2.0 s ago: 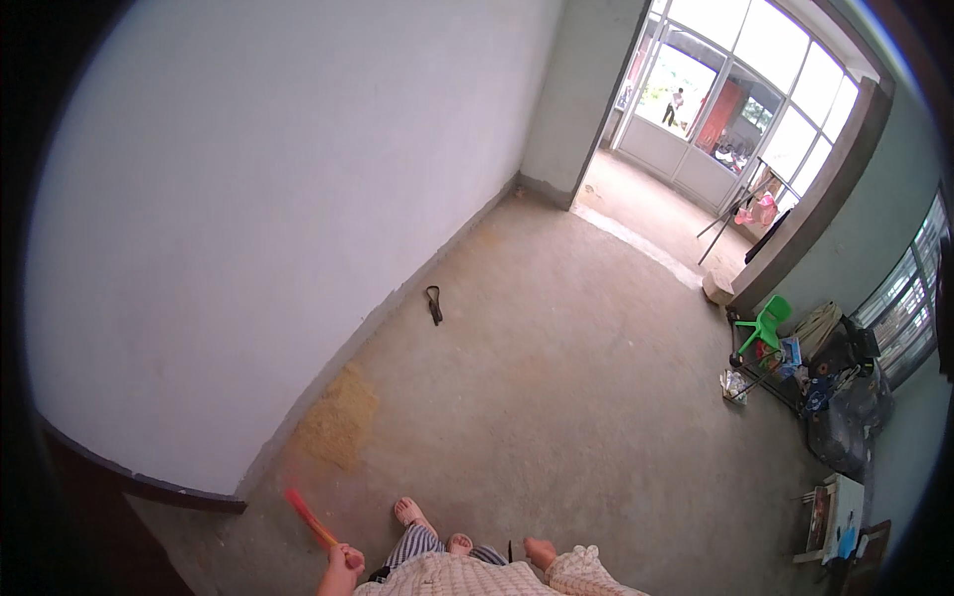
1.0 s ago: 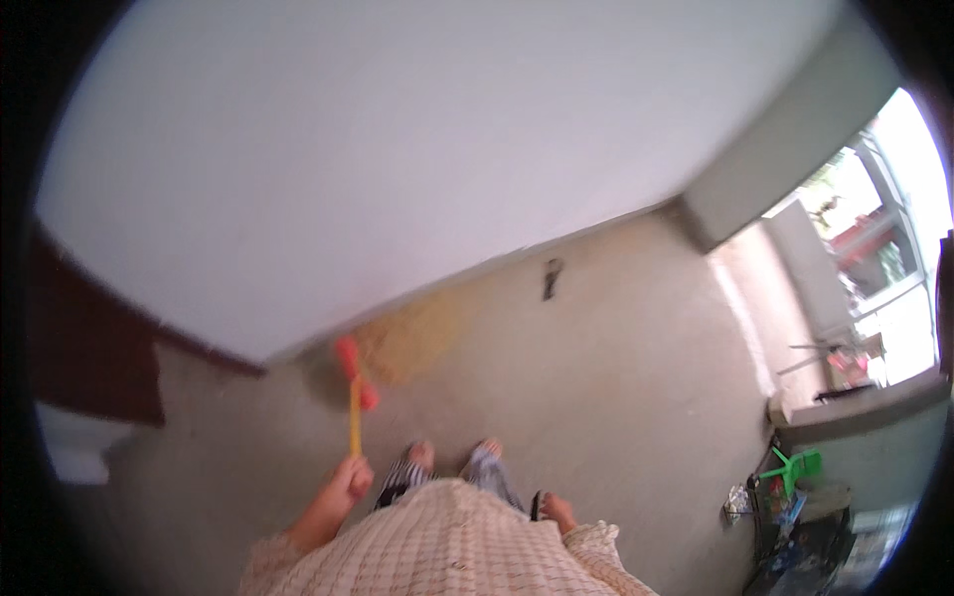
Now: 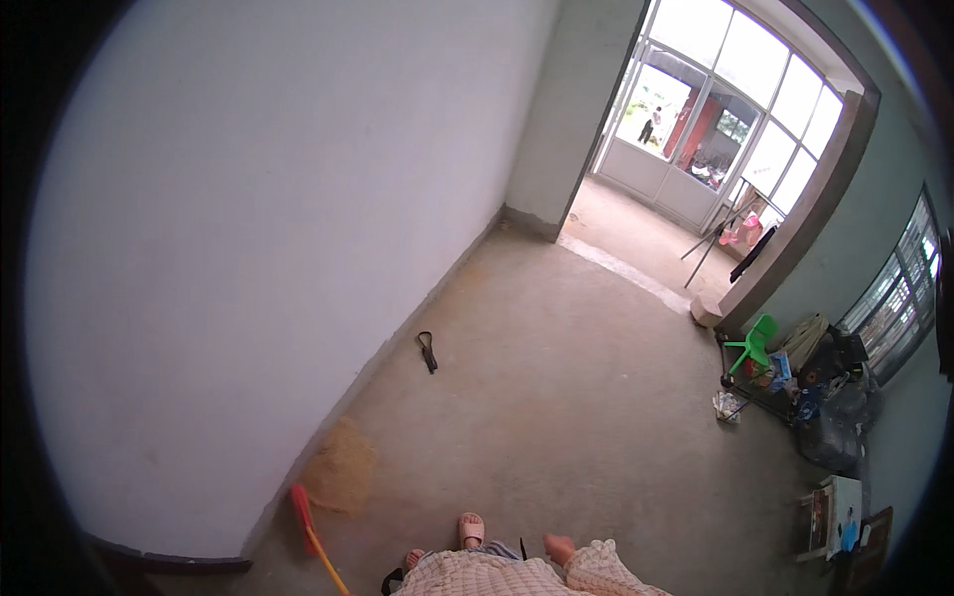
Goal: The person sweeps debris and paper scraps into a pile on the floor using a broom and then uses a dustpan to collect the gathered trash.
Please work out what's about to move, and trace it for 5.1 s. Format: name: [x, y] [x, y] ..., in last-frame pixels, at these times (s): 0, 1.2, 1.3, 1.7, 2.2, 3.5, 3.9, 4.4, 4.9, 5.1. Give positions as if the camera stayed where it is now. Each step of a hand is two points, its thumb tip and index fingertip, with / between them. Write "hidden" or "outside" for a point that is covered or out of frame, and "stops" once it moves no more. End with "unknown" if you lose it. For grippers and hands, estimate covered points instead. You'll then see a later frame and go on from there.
red broom with yellow handle: [310, 532] [318, 578] [325, 560] [315, 481] [327, 535] [369, 446] [343, 416] [370, 412] [338, 448] [372, 416]
black phone: [523, 548] [538, 553] [547, 552] [560, 539] [572, 534] [581, 553] [600, 553] [596, 552] [586, 550] [586, 555]
left hand: [351, 580]/[351, 583] [361, 574]/[358, 580] [358, 549]/[355, 554] [348, 522]/[343, 533] [371, 546]/[367, 555] [389, 515]/[389, 521] [344, 454]/[345, 456] [383, 464]/[383, 469] [380, 508]/[383, 516] [385, 478]/[388, 484]
right hand: [545, 543]/[549, 547] [552, 546]/[553, 547] [559, 546]/[561, 551] [559, 541]/[567, 540] [568, 540]/[570, 532] [584, 546]/[582, 549] [595, 548]/[597, 548] [599, 546]/[599, 547] [584, 538]/[580, 539] [584, 540]/[582, 541]

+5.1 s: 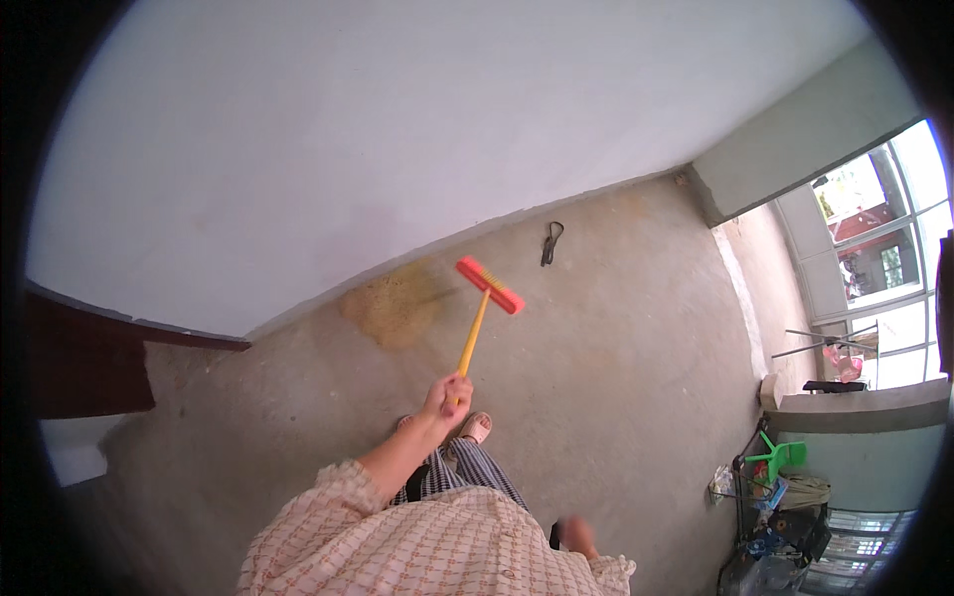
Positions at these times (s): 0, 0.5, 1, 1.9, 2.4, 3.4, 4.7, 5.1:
red broom with yellow handle: [484, 301] [438, 305] [451, 284] [438, 308] [486, 341] [487, 340] [509, 376] [457, 371]
black phone: [555, 535] [554, 535] [551, 531] [525, 520] [521, 517] [519, 509] [519, 511] [509, 510]
left hand: [456, 372]/[456, 381] [446, 379]/[441, 385] [428, 333]/[424, 337] [402, 349]/[397, 355] [434, 386]/[430, 393] [429, 384]/[424, 391] [430, 418]/[427, 421] [393, 404]/[385, 408]
right hand: [565, 522]/[562, 520] [561, 525]/[555, 526] [566, 524]/[560, 526] [542, 517]/[536, 526] [535, 518]/[533, 520] [536, 511]/[531, 514] [529, 512]/[531, 511] [525, 511]/[522, 515]

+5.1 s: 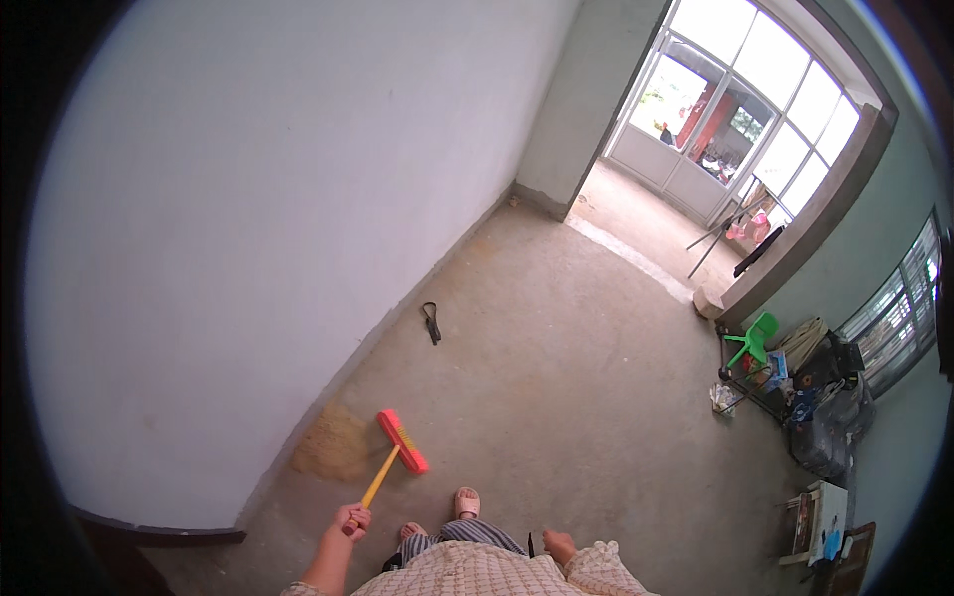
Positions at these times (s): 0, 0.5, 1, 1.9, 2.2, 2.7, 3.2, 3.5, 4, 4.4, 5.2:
red broom with yellow handle: [395, 451] [357, 455] [374, 474] [423, 494] [398, 474] [388, 480] [333, 463] [334, 463] [337, 464] [346, 464] [346, 436]
black phone: [531, 544] [525, 555] [529, 576] [504, 589] outside outside outside outside outside stops
left hand: [362, 504]/[359, 510] [329, 503]/[326, 508] [357, 520]/[355, 527] [377, 532]/[373, 535] [353, 522]/[349, 523] [338, 508]/[333, 515] [294, 495]/[289, 502] [297, 496]/[291, 503] [300, 496]/[295, 502] [305, 499]/[301, 506] [312, 483]/[309, 488]
right hand: [543, 536]/[547, 541] [539, 553]/[544, 556] [547, 570]/[544, 577] outside outside outside outside outside outside outside outside

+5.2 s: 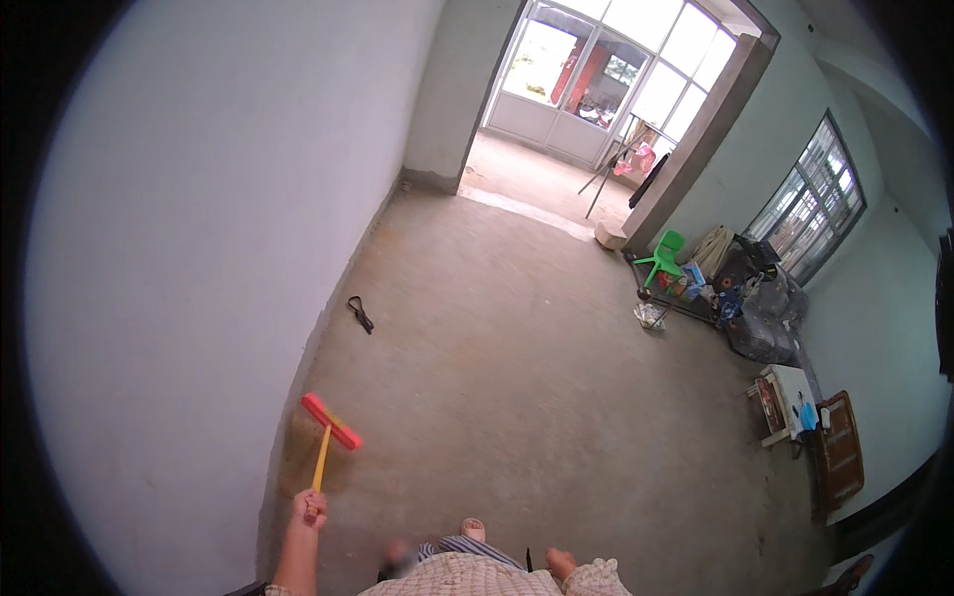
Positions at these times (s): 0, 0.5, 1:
black phone: [529, 559] [571, 554] [568, 552]
left hand: [314, 488]/[312, 494] [313, 477]/[313, 484] [354, 503]/[356, 508]
right hand: [546, 566]/[551, 560] [574, 559]/[578, 551] [561, 545]/[563, 545]

